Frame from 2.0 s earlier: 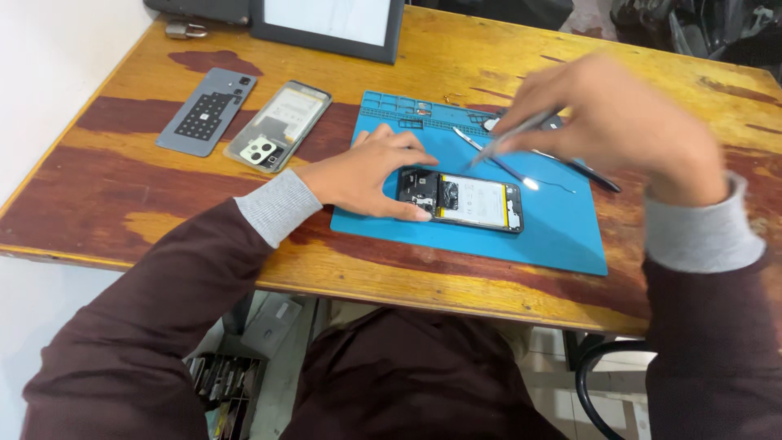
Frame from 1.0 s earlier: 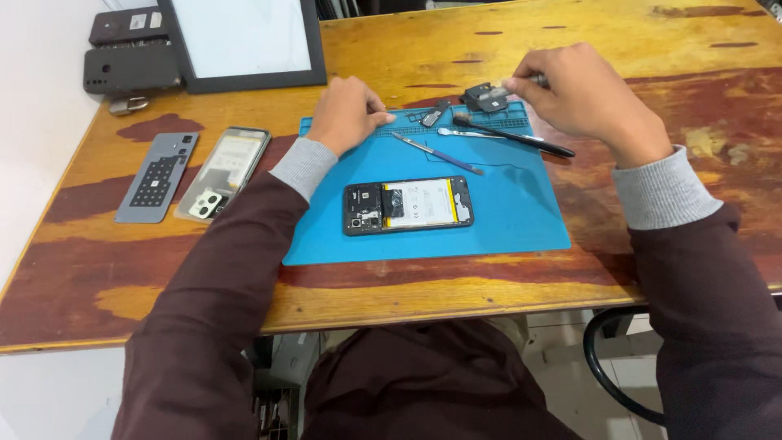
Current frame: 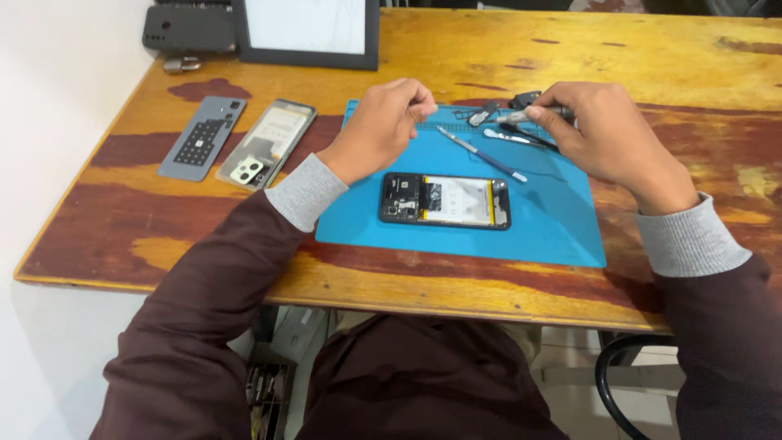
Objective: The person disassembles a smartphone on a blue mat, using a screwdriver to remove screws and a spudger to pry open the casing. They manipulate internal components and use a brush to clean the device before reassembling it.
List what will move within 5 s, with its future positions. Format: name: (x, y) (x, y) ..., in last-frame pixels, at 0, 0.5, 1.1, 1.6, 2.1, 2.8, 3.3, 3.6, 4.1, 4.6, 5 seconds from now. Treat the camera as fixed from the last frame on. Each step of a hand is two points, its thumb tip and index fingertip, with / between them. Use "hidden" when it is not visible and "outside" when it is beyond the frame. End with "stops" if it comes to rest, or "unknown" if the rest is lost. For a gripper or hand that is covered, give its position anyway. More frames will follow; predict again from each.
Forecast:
silver precision screwdriver: (528, 115) (501, 115) (495, 118) (496, 118) (514, 119) (522, 129) (517, 132) (518, 136) (515, 143) (508, 154) (518, 156)
left hand: (432, 108)/(425, 113) (433, 90)/(433, 120) (438, 100)/(440, 127) (438, 102)/(436, 132) (451, 117)/(451, 133) (489, 161)/(488, 184) (490, 163)/(485, 189) (491, 163)/(484, 188) (491, 162)/(486, 181) (418, 171)/(418, 127) (401, 115)/(402, 102)
right hand: (530, 114)/(537, 108) (503, 116)/(511, 106) (499, 120)/(506, 110) (499, 123)/(507, 113) (507, 123)/(513, 111) (505, 138)/(514, 105) (501, 146)/(511, 118) (501, 150)/(517, 129) (499, 158)/(510, 134) (504, 115)/(500, 126) (515, 111)/(501, 119)

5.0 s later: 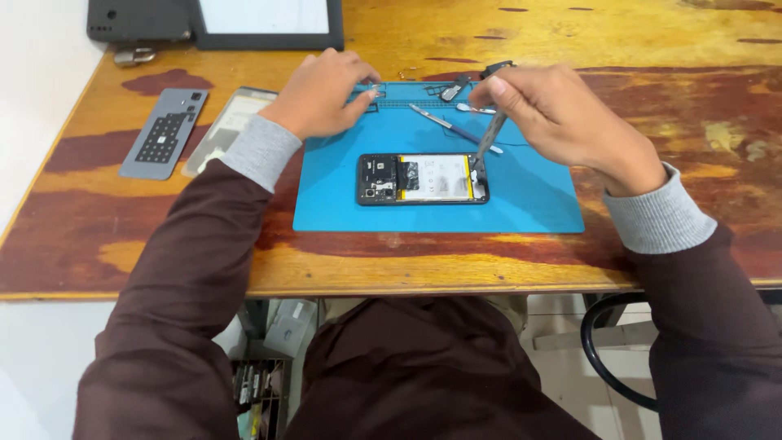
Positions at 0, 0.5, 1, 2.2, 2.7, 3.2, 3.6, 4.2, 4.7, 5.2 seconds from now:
silver precision screwdriver: (491, 132) (503, 127) (496, 130) (498, 128) (494, 129) (491, 132) (494, 99) (491, 79) (490, 84) (500, 83)
left hand: (372, 96)/(372, 82) (423, 81)/(424, 75) (427, 83)/(426, 82) (414, 79)/(421, 68) (423, 93)/(418, 85) (430, 62)/(423, 66) (437, 109)/(436, 117) (424, 87)/(426, 110) (425, 87)/(428, 112) (430, 94)/(432, 116)
right hand: (485, 83)/(472, 93) (499, 86)/(487, 92) (491, 92)/(499, 104) (492, 83)/(495, 97) (487, 87)/(488, 102) (479, 92)/(486, 100) (477, 98)/(489, 80) (489, 74)/(510, 68) (480, 78)/(503, 72) (479, 82)/(505, 78)

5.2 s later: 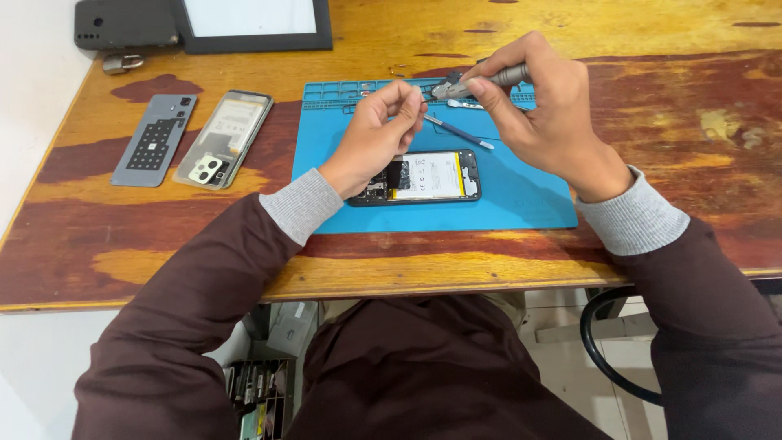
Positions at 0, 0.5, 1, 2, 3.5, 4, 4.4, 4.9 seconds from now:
silver precision screwdriver: (489, 81) (494, 96) (491, 103) (493, 105) (503, 96) stops
left hand: (420, 93)/(423, 115) (466, 140)/(467, 154) (470, 148)/(466, 160) (469, 155)/(468, 152) (469, 159)/(456, 153) stops
right hand: (468, 80)/(493, 75) (476, 96)/(484, 82) (472, 106)/(477, 89) (479, 109)/(479, 96) (486, 93)/(497, 86) (486, 89)/(498, 83) stops

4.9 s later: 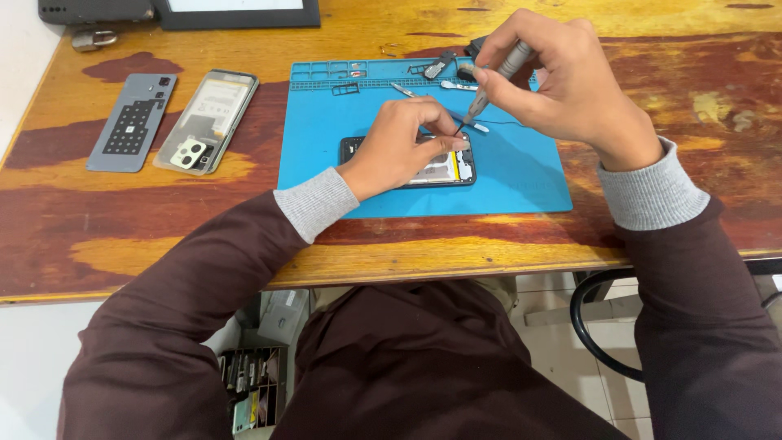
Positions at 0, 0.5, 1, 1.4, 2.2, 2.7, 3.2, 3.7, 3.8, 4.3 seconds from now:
silver precision screwdriver: (499, 78) (499, 79) (499, 77) (500, 77) (500, 77) (498, 79) (497, 79) (496, 80) (496, 81) (493, 94)
left hand: (463, 145)/(452, 140) (463, 143)/(453, 140) (463, 140)/(451, 137) (462, 141)/(451, 137) (462, 141)/(450, 136) (462, 141)/(452, 137) (462, 141)/(454, 137) (459, 145)/(457, 137) (463, 155)/(460, 130) (470, 182)/(467, 121)
right hand: (481, 71)/(497, 69) (481, 70)/(498, 66) (487, 68)/(498, 63) (486, 68)/(499, 63) (487, 71)/(501, 67) (481, 72)/(499, 68) (478, 74)/(496, 70) (481, 73)/(495, 71) (479, 74)/(495, 72) (478, 90)/(484, 77)

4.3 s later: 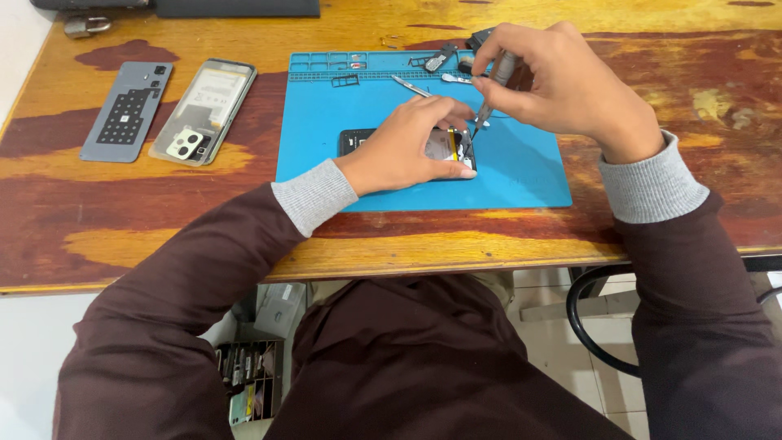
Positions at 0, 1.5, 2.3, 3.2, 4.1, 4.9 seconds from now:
silver precision screwdriver: (495, 88) (486, 99) (508, 94) (500, 97) (540, 74) (545, 115)
blue-handled metal pry knife: (422, 93) (422, 93) (459, 102) (431, 115) stops
small black and silver speaker module: (440, 57) (440, 57) (440, 57) (440, 57) (377, 61) (354, 96)
left hand: (471, 178)/(469, 116) (310, 12)/(300, 20) (420, 118)/(422, 82) (335, 25)/(334, 13) (364, 76)/(350, 73) (351, 111)/(340, 87)
right hand: (480, 85)/(486, 71) (488, 51)/(475, 65) (494, 52)/(477, 50) (483, 79)/(484, 73) (513, 46)/(516, 28) (509, 84)/(518, 73)

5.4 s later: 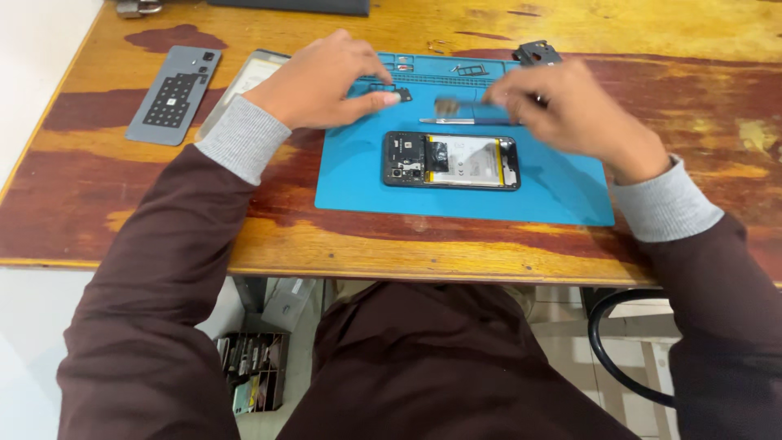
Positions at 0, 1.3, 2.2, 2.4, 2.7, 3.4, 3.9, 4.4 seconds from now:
black cleaning brush: (489, 106) (462, 127) (459, 141) (480, 143) (485, 158) (491, 151) (531, 149) (532, 146)
left hand: (388, 108)/(382, 84) (393, 127)/(382, 59) (399, 132)/(382, 54) (399, 132)/(381, 56) (396, 135)/(361, 69) (415, 178)/(404, 155) (424, 192)/(426, 151) (418, 188)/(420, 149)
right hand: (505, 102)/(493, 96) (468, 132)/(458, 125) (475, 148)/(463, 140) (490, 145)/(474, 144) (504, 165)/(498, 161) (501, 155)/(487, 152) (550, 148)/(546, 146) (548, 151)/(551, 152)

